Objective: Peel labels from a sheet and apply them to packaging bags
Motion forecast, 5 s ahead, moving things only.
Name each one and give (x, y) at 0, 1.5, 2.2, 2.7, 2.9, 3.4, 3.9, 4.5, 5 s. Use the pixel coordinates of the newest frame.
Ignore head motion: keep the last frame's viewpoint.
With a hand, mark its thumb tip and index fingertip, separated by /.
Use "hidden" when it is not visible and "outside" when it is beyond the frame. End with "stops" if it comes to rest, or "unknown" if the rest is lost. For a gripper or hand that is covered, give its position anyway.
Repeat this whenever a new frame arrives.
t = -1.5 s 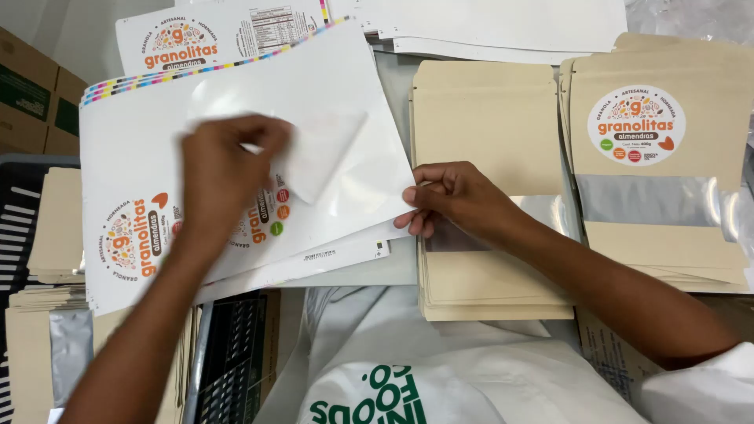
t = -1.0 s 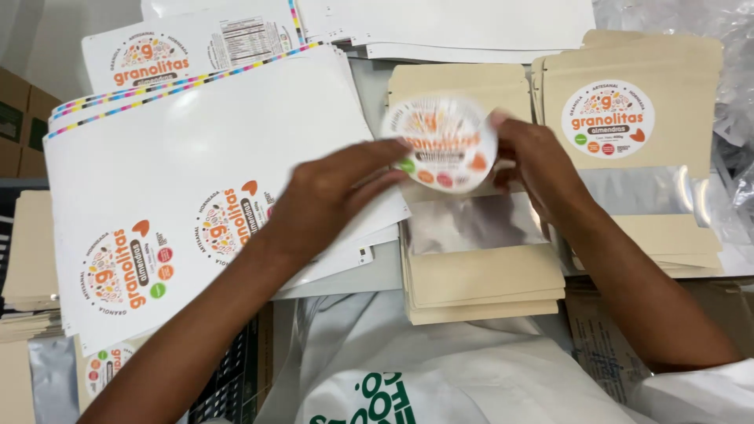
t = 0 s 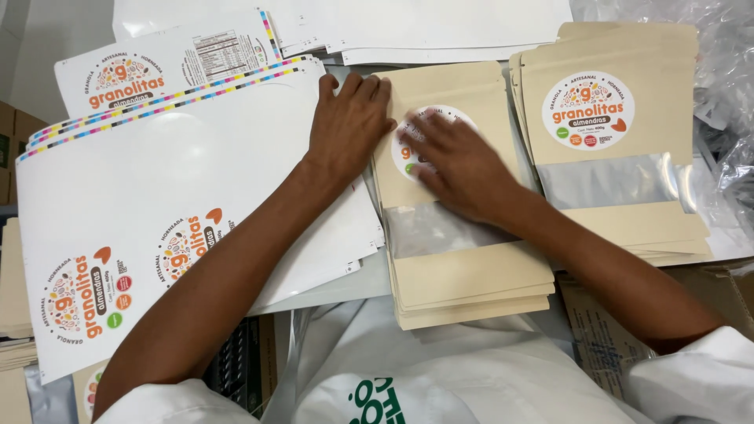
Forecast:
round granolitas label: (434, 143) (578, 95) (578, 95) (578, 95) (578, 95) (578, 95) (578, 95) hidden hidden
round granolitas label: (194, 247) (290, 153) (148, 117) (420, 152) (441, 150) (438, 152) (440, 150) (600, 101) (597, 101)
kraft pouch with silver window: (457, 177) (599, 138) (599, 138) (599, 138) (599, 138) (599, 138) (599, 138) hidden hidden
kraft pouch with silver window: hidden (457, 182) (457, 182) (457, 182) (457, 182) (457, 182) (461, 187) (614, 134) (612, 135)
white label backing sheet: (194, 214) (245, 130) (264, 124) (236, 130) (236, 130) (236, 130) (236, 130) (226, 128) (369, 90)
left hand: (391, 123)/(381, 87) (331, 134)/(312, 119) (65, 110)/(76, 119) (387, 197)/(387, 161) (407, 185)/(414, 161) (405, 181)/(401, 166) (407, 101)/(411, 80) (335, 126)/(331, 99) (480, 97)/(483, 68)
right hand: (415, 170)/(401, 134) (319, 173)/(325, 202) (327, 132)/(339, 154) (462, 119)/(477, 155) (478, 124)/(495, 148) (471, 133)/(498, 143) (472, 208)/(473, 170) (631, 109)/(670, 82) (396, 170)/(380, 184)

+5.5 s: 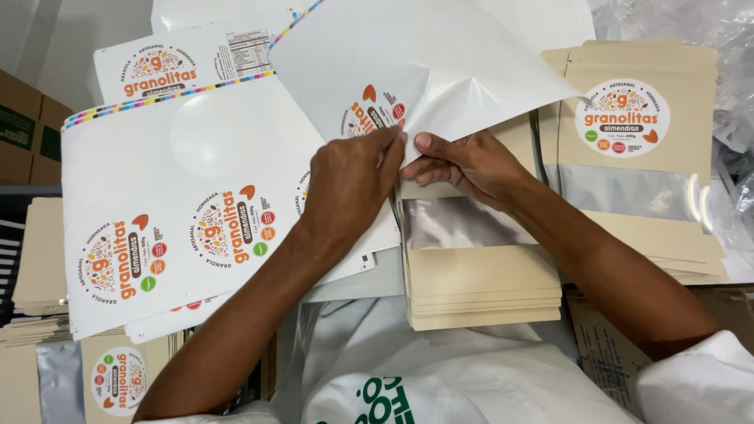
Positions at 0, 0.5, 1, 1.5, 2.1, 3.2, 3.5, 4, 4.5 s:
round granolitas label: (377, 120) (210, 4) (456, 144) (454, 149) (461, 148) (588, 124) stops
round granolitas label: (318, 198) (318, 198) (318, 198) (318, 198) (318, 198) (331, 201) (327, 194) (337, 122) (465, 152)
kraft pouch with silver window: (475, 191) (475, 191) (475, 191) (475, 191) (475, 183) (607, 158) stops
white label backing sheet: (418, 71) (431, 29) (440, 47) stops
left hand: (404, 144)/(401, 137) outside (422, 174)/(428, 149) (425, 183)/(426, 165) (422, 96)/(416, 88) (368, 224)/(359, 206) (336, 201)/(341, 200) (301, 155)/(278, 106) (427, 176)/(439, 146)
right hand: (418, 140)/(411, 154) (424, 43)/(419, 65) (498, 126)/(502, 148) (486, 134)/(510, 149) (493, 205)/(514, 150) (372, 202)/(365, 207) (380, 213)/(369, 215) (452, 153)/(422, 178) (503, 130)/(514, 154)

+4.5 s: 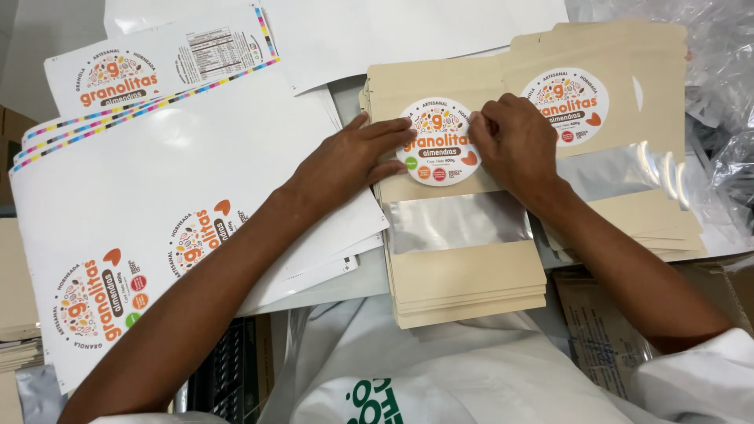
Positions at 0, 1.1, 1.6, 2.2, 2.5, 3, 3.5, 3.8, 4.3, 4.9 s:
round granolitas label: (439, 141) (462, 127) (553, 97) stops
round granolitas label: (209, 241) (209, 241) (209, 241) (209, 241) (209, 241) (249, 164) (3, 41) (398, 137) (430, 130) (431, 132)
kraft pouch with silver window: (454, 174) (478, 162) (593, 129) (587, 133) stops
white label backing sheet: (194, 221) (194, 221) (166, 243) (183, 177) (269, 127) (264, 130) (219, 136) (202, 138) stops
left hand: (404, 167)/(414, 136) (388, 158)/(368, 87) (244, 221)/(233, 247) (305, 150)/(315, 91) (374, 122)/(360, 89) (287, 150)/(297, 147) (14, 77)/outside (373, 175)/(367, 126) (401, 159)/(410, 140) (393, 99)/(378, 83)
right hand: (479, 116)/(491, 140) (530, 143)/(560, 149) (593, 102)/(597, 89) (377, 227)/(354, 192) (341, 155)/(335, 173) (315, 158)/(316, 154) (316, 132)/(329, 166) (439, 103)/(455, 140) (464, 110)/(478, 125) (423, 218)/(402, 172)

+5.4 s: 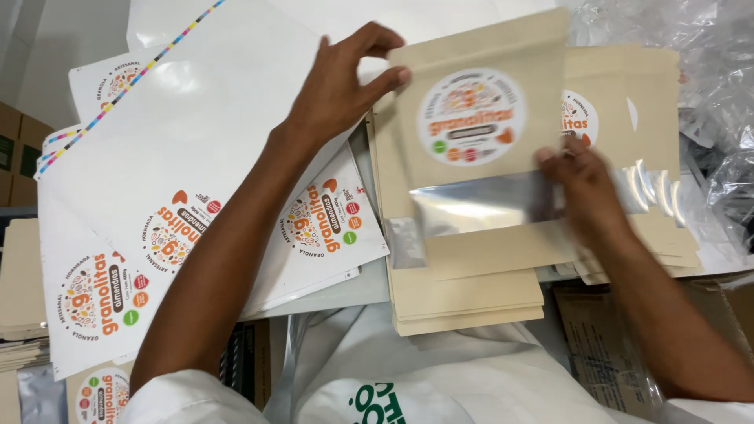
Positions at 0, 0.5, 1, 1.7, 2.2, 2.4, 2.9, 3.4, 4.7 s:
round granolitas label: (471, 118) (586, 130) (584, 130) (584, 130) (584, 130) (584, 130) (584, 130) (584, 130) hidden
round granolitas label: (183, 231) (183, 231) (183, 231) (283, 73) (400, 128) (428, 158) (431, 163) (431, 163) (568, 135)
kraft pouch with silver window: (483, 147) (607, 162) (603, 158) (603, 158) (603, 158) (603, 158) (603, 158) (603, 158) hidden
kraft pouch with silver window: (462, 277) (462, 277) (462, 277) (462, 277) (462, 277) (462, 277) (462, 277) (454, 200) (589, 165)
white label backing sheet: (218, 141) (229, 134) (384, 87) (397, 56) (400, 50) stops
white label backing sheet: (206, 259) (206, 259) (206, 259) (206, 259) (206, 259) (206, 259) (206, 259) (206, 259) (190, 222)
left hand: (409, 74)/(400, 52) (346, 89)/(339, 95) (406, 126)/(388, 105) (238, 65)/(251, 76) (373, 165)/(369, 123) (400, 190)/(407, 162) (393, 170)/(389, 160) (394, 137)/(392, 101) (356, 273)/(357, 217)
right hand: (543, 152)/(539, 149) (544, 146)/(544, 131) (396, 155)/(393, 160) (413, 100)/(416, 113) (456, 94)/(443, 133) (466, 133)/(475, 158) (457, 141)/(479, 144) (435, 193)/(449, 138) (527, 179)/(541, 135)

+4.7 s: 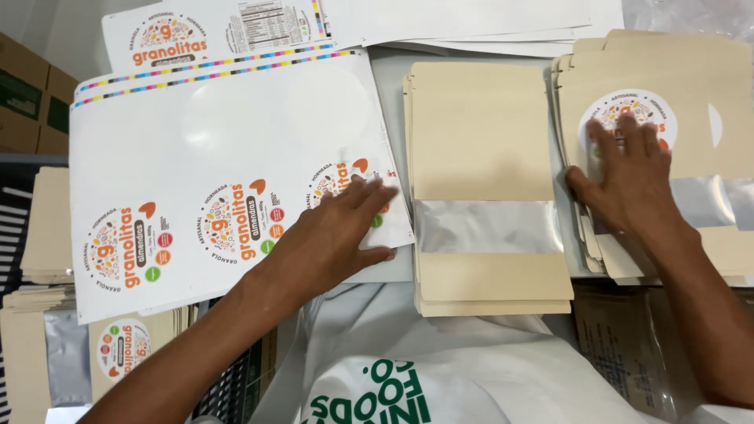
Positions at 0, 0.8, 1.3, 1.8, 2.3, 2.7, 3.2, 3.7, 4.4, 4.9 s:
round granolitas label: (239, 221) (239, 221) (239, 221) (239, 221) (239, 221) (239, 221) (269, 154) (94, 51) (481, 145) (474, 146)
white label backing sheet: (236, 186) (227, 190) (233, 212) (222, 210) (253, 152) (250, 126) (243, 113) (231, 120) stops
left hand: (386, 255)/(392, 197) (390, 237)/(381, 215) (399, 269)/(402, 266) (389, 264)/(394, 265) (340, 228)/(337, 229) (335, 187)/(323, 166) (289, 166)/(290, 160) (16, 80)/(28, 81) (443, 172)/(451, 140) (438, 134)/(438, 114)
right hand: (573, 174)/(594, 127) (386, 220)/(375, 217) (391, 205)/(371, 179) (399, 207)/(371, 164) (500, 68)/(410, 77) (354, 149)/(343, 185) (326, 168)/(324, 162) (332, 142)/(337, 162) (518, 124)/(528, 149) (494, 135)/(511, 116)

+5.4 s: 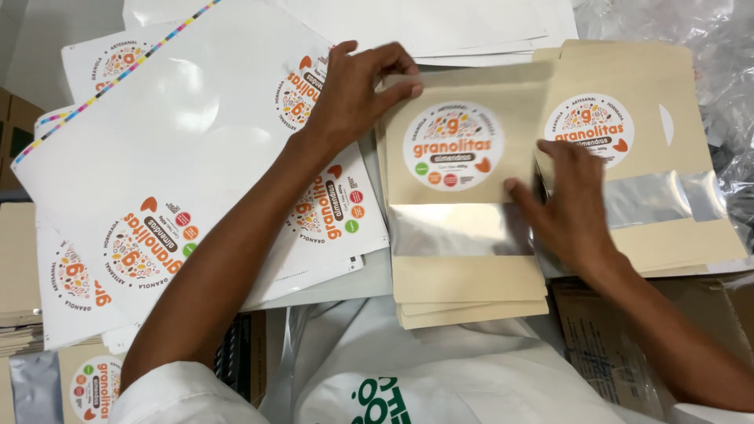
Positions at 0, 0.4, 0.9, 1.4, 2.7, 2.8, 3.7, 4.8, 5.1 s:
round granolitas label: (452, 146) (605, 100) (597, 112) (597, 112) (597, 112) (597, 112) (597, 112) hidden hidden
round granolitas label: (151, 241) (151, 241) (151, 241) (350, 90) (410, 107) (430, 134) (443, 150) (586, 132) (586, 127)
kraft pouch with silver window: (465, 183) (618, 135) (621, 151) (621, 151) (621, 151) (621, 151) (621, 151) hidden hidden
kraft pouch with silver window: hidden (456, 185) (456, 185) (456, 185) (456, 185) (456, 185) (459, 187) (593, 162) (590, 157)
white label backing sheet: (194, 151) (196, 152) (320, 105) (405, 52) (418, 15) stops
left hand: (422, 88)/(410, 81) (369, 143)/(327, 68) (459, 30)/(470, 22) (375, 122)/(368, 115) (374, 142)/(370, 95) (392, 166)/(397, 131) (400, 118)/(387, 86) (220, 138)/(344, 97) (267, 208)/(380, 120)
right hand: (513, 186)/(542, 145) (684, 127)/(704, 109) (370, 201)/(365, 204) (392, 124)/(383, 127) (469, 93)/(459, 117) (477, 116)/(480, 140) (411, 187)/(405, 140) (623, 131)/(628, 128) (470, 162)/(468, 140)

